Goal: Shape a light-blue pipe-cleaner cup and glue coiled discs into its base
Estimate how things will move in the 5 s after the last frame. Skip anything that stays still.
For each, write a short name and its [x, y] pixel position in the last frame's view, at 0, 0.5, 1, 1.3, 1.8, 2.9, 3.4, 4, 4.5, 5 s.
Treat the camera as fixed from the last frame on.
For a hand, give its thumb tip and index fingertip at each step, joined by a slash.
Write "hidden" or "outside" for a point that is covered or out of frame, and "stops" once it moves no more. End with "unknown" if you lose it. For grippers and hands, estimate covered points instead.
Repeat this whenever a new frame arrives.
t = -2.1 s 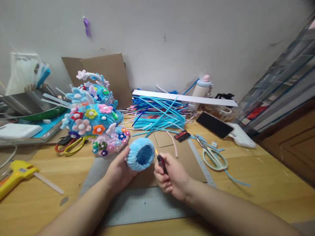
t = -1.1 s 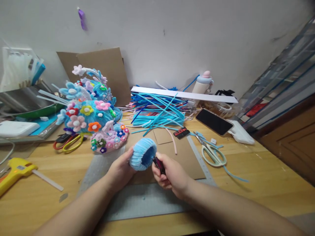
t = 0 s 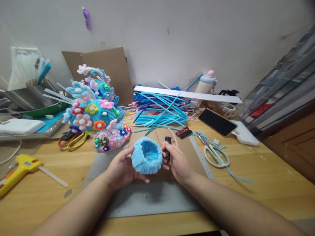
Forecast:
light-blue pipe-cleaner cup: [147, 156] [139, 152] [146, 153] [147, 155] [146, 153] [146, 152] [147, 153] [147, 153] [147, 151] [145, 150]
dark lighter: [168, 148] [164, 152] [167, 148] [165, 149] [164, 148] [166, 150] [164, 153] [164, 153] [162, 147] [174, 143]
left hand: [136, 145]/[154, 154] [130, 140]/[142, 140] [135, 154]/[148, 145] [136, 158]/[151, 149] [138, 159]/[149, 141] [138, 144]/[150, 149] [138, 145]/[152, 151] [138, 145]/[152, 152] [138, 145]/[150, 150] [151, 164]/[151, 141]
right hand: [165, 140]/[164, 150] [164, 142]/[160, 155] [159, 146]/[162, 153] [158, 147]/[162, 154] [159, 147]/[163, 156] [157, 150]/[162, 155] [156, 154]/[161, 158] [157, 155]/[161, 159] [162, 146]/[164, 155] [171, 135]/[170, 142]

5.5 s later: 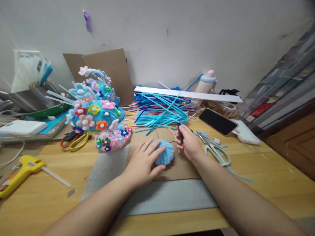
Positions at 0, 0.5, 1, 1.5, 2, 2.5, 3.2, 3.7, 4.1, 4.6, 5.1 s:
light-blue pipe-cleaner cup: [164, 153] [167, 151] [149, 144] [154, 150] [156, 152] [154, 155] [158, 151] [155, 157] [154, 163] [154, 163] [157, 150]
dark lighter: [180, 134] [190, 140] stops
left hand: [164, 167]/[167, 148] [173, 163]/[176, 149] [144, 131]/[153, 132] [143, 139]/[148, 135] [148, 148]/[149, 136] [148, 150]/[150, 147] [148, 145]/[147, 139] [148, 148]/[147, 145] [146, 150]/[147, 152] [148, 150]/[149, 152] [164, 163]/[158, 161]
right hand: [179, 126]/[176, 129] [189, 144]/[189, 142] [168, 134]/[164, 132] [164, 142]/[155, 141] [164, 143]/[156, 139] [162, 149]/[156, 141] [166, 141]/[157, 139] [156, 162]/[157, 140] [158, 151]/[149, 153] [157, 151]/[149, 154] [165, 144]/[159, 138]

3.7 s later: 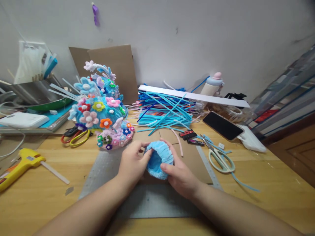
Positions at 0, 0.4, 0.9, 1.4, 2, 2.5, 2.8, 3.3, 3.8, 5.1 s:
light-blue pipe-cleaner cup: [159, 159] [158, 165] [158, 165] [162, 151] [164, 151] [166, 153] [166, 153] [167, 152] [165, 152] [158, 155]
left hand: [152, 149]/[151, 146] [149, 151]/[150, 153] [152, 151]/[153, 153] [168, 166]/[162, 164] [167, 167]/[167, 165] [171, 173]/[171, 168] [171, 173]/[166, 172] [169, 171]/[173, 166] [166, 168]/[172, 155] [159, 168]/[162, 159]
right hand: [162, 165]/[162, 141] [162, 153]/[152, 154] [161, 153]/[152, 155] [171, 146]/[163, 139] [172, 144]/[165, 139] [175, 143]/[160, 147] [174, 142]/[160, 147] [176, 142]/[164, 146] [174, 144]/[163, 142] [190, 141]/[180, 134]

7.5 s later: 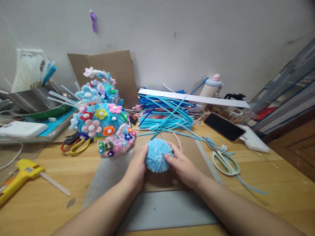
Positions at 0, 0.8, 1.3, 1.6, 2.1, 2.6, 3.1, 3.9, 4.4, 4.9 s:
left hand: [149, 145]/[155, 146] [147, 145]/[144, 137] [162, 175]/[158, 145] [164, 174]/[158, 146] [163, 176]/[157, 146] [164, 177]/[156, 146] [164, 177]/[156, 143] [163, 166]/[160, 146] [153, 148]/[155, 147] [158, 163]/[152, 142]
right hand: [164, 154]/[160, 143] [168, 152]/[164, 141] [162, 160]/[157, 143] [160, 158]/[154, 146] [168, 161]/[158, 150] [166, 170]/[156, 154] [168, 166]/[159, 148] [177, 164]/[166, 140] [169, 149]/[161, 151] [164, 157]/[163, 147]

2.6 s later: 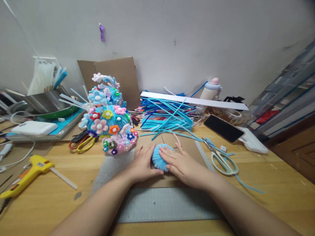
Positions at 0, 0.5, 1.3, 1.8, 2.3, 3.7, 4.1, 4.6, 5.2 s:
light-blue pipe-cleaner cup: [162, 157] [162, 157] [162, 153] [158, 153] [162, 154] [164, 157] [162, 153] [163, 166] [164, 165]
left hand: [164, 174]/[157, 145] [164, 174]/[157, 142] [163, 162]/[161, 145] [154, 146]/[155, 145] [158, 160]/[153, 141] [157, 161]/[157, 143] [158, 153]/[154, 140] [160, 155]/[163, 149] [160, 155]/[163, 149]
right hand: [166, 166]/[157, 152] [168, 163]/[160, 147] [175, 160]/[166, 139] [169, 147]/[161, 149] [164, 154]/[164, 146] [165, 164]/[165, 145] [165, 156]/[165, 144] [164, 156]/[160, 148] [165, 154]/[160, 149]

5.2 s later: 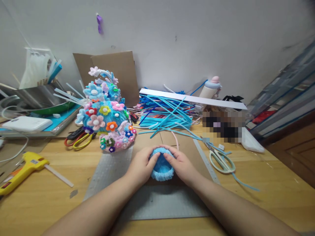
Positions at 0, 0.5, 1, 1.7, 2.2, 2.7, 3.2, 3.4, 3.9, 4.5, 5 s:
light-blue pipe-cleaner cup: [162, 164] [162, 153] [162, 156] [161, 147] [160, 150] [162, 148] [159, 147] [160, 148] [162, 155] [158, 150] [160, 154]
left hand: [159, 154]/[161, 147] [157, 150]/[156, 141] [158, 151]/[157, 142] [157, 147]/[153, 139] [153, 146]/[153, 138] [160, 151]/[158, 139] [155, 143]/[156, 140] [154, 143]/[158, 145] [156, 146]/[158, 143] [150, 140]/[158, 138] [154, 144]/[157, 140]
right hand: [164, 153]/[159, 147] [165, 150]/[165, 141] [166, 149]/[165, 139] [168, 148]/[171, 141] [167, 147]/[165, 140] [164, 155]/[166, 137] [168, 146]/[163, 141] [169, 145]/[163, 144] [168, 146]/[164, 141] [169, 145]/[160, 144] [168, 147]/[162, 143]

